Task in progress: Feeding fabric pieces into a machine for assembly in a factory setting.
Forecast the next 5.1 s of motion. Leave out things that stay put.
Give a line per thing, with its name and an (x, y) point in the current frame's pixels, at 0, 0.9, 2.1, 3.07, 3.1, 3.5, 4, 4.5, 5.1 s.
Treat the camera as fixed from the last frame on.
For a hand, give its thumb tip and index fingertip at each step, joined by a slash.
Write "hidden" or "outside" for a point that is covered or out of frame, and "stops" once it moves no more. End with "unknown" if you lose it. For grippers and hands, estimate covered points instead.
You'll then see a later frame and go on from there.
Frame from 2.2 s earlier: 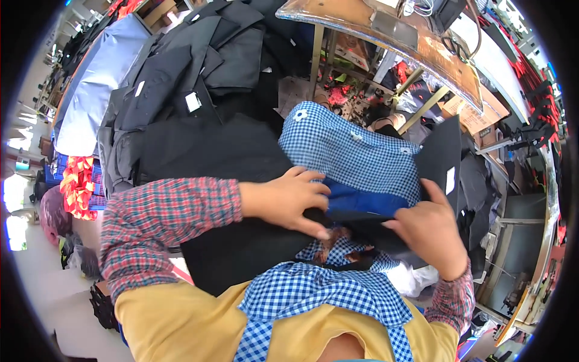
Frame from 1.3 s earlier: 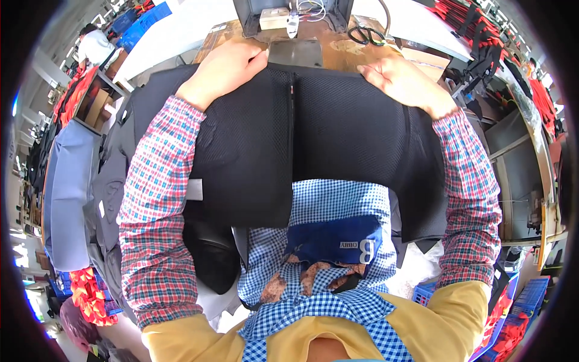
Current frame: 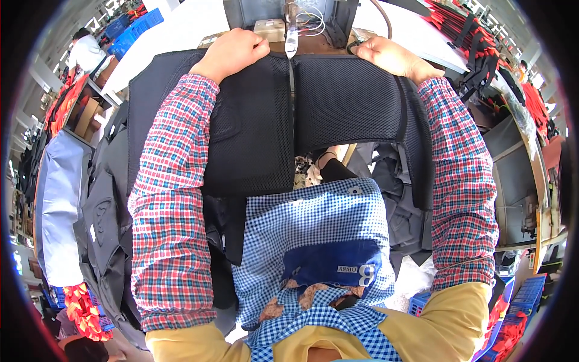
black mesh-backed fabric panel: (375, 110) (446, 138) hidden hidden hidden hidden hidden hidden hidden
black mesh-backed fabric panel: (240, 125) (206, 134) (324, 294) (338, 297) (337, 297) (340, 291) (341, 290) stops
left hand: (266, 45)/(254, 52) (197, 27)/(189, 41) (362, 213)/(330, 214) (373, 240)/(361, 228) (372, 239)/(360, 226) (366, 223)/(358, 221) (368, 230)/(359, 223) (363, 229)/(359, 225) (367, 230)/(368, 218)
right hand: (353, 49)/(361, 61) (457, 81)/(458, 80) (394, 219)/(381, 205) (390, 230)/(377, 221) (390, 229)/(377, 221) (399, 225)/(384, 216) (388, 228)/(380, 219) (384, 239)/(374, 221) (392, 229)/(386, 219)

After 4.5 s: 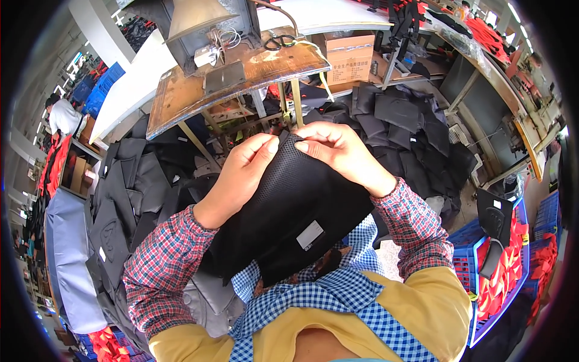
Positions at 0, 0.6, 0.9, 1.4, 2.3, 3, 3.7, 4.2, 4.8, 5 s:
black mesh-backed fabric panel: (288, 208) (291, 209) (291, 209) (348, 185) (302, 142) (282, 93) (280, 80) (302, 63) (280, 81) (289, 105)
black mesh-backed fabric panel: hidden hidden hidden (222, 226) (203, 179) (210, 142) (211, 126) (191, 121) (186, 134) (196, 139)
left hand: (276, 145)/(280, 150) (285, 149)/(288, 144) (284, 143)/(289, 144) (253, 181)/(234, 184) (201, 112)/(187, 123) (202, 77)/(194, 86) (200, 62)/(193, 70) (173, 61)/(169, 69) (167, 80)/(160, 93) (163, 95)/(159, 108)
right hand: (301, 151)/(290, 142) (305, 141)/(300, 138) (299, 146)/(295, 145) (375, 99)/(374, 88) (252, 98)/(272, 101) (239, 67)/(248, 69) (239, 52)/(249, 53) (268, 34)/(275, 37) (241, 51)/(249, 52) (244, 66)/(258, 72)

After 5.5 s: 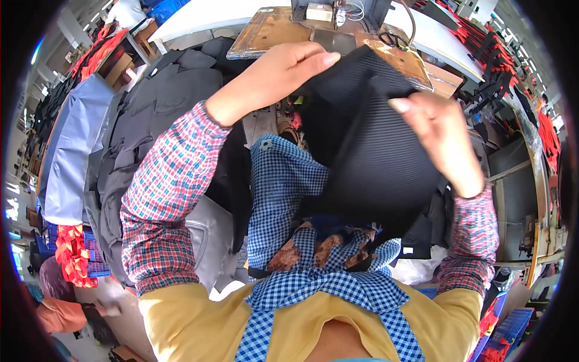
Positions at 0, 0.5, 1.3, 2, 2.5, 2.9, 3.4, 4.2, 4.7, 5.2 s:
black mesh-backed fabric panel: (385, 163) (493, 195) (439, 200) (379, 196) (374, 196) (376, 197) (380, 199) (380, 200) (378, 201) (375, 201)
black mesh-backed fabric panel: (335, 100) (430, 161) (366, 166) (379, 124) stops
black mesh-backed fabric panel: hidden (324, 226) (334, 221) (331, 254) stops
left hand: (328, 65)/(318, 65) (376, 176)/(353, 163) (363, 175)/(360, 156) (337, 181)/(334, 177) (338, 181)/(334, 174) (336, 178)/(334, 173) (334, 179)/(332, 172) (332, 177)/(330, 169) (332, 179)/(329, 171) (329, 179)/(326, 173)
right hand: (395, 108)/(419, 122) (535, 159)/(530, 146) (454, 153)/(453, 159) (428, 155)/(431, 147) (405, 152)/(400, 140) (416, 156)/(411, 153) (428, 166)/(423, 160) (431, 174)/(423, 172) stops

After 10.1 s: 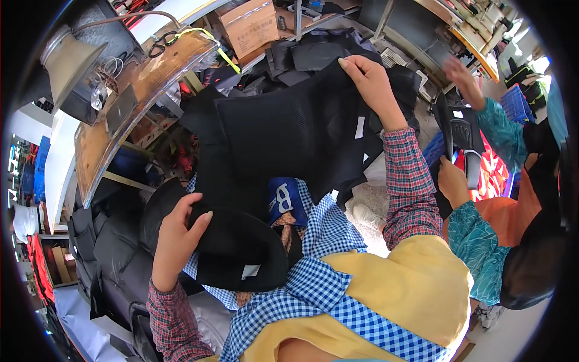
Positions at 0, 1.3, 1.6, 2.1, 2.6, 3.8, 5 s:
black mesh-backed fabric panel: (206, 136) (225, 161) (238, 187) (207, 140) (194, 134) (248, 142) (235, 118)
black mesh-backed fabric panel: (240, 249) (240, 254) (238, 246) (150, 198) (154, 210) (219, 218) (162, 207)
left hand: (208, 218)/(198, 196) (215, 215)/(214, 202) (219, 216)/(219, 202) (129, 173)/(125, 162) (146, 189)/(128, 166) (195, 218)/(188, 196) (159, 167)/(151, 158)
right hand: (344, 61)/(346, 63) (305, 76)/(309, 50) (225, 178)/(224, 162) (153, 109)/(175, 103) (144, 114)/(163, 107) (182, 136)/(206, 126) (174, 88)/(201, 80)

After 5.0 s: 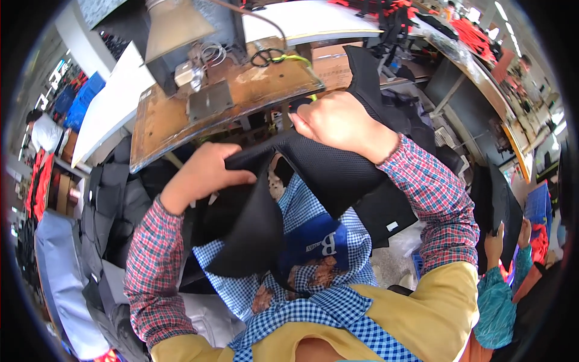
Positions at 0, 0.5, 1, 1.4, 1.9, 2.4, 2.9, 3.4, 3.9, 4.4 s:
black mesh-backed fabric panel: (339, 172) (277, 137) (263, 112) (259, 107) (257, 103) (258, 102) (262, 103) (366, 157) hidden hidden
black mesh-backed fabric panel: (242, 217) (196, 179) (191, 161) (191, 157) (190, 155) (188, 152) (142, 197) (108, 257) (110, 307) (209, 338)
left hand: (250, 180)/(240, 167) (190, 116)/(178, 135) (185, 111)/(186, 110) (179, 107)/(183, 97) (181, 96)/(181, 95) (180, 93)/(179, 92) (60, 158)/(74, 167) (70, 212)/(89, 230) (81, 270)/(109, 290) (135, 203)/(149, 235)
right hand: (296, 120)/(318, 124) (231, 100)/(248, 101) (223, 85)/(238, 84) (220, 76)/(234, 77) (221, 71)/(233, 72) (222, 70)/(235, 73) (226, 69)/(239, 72) (331, 94)/(334, 81) (213, 243)/(210, 232) outside/(225, 290)

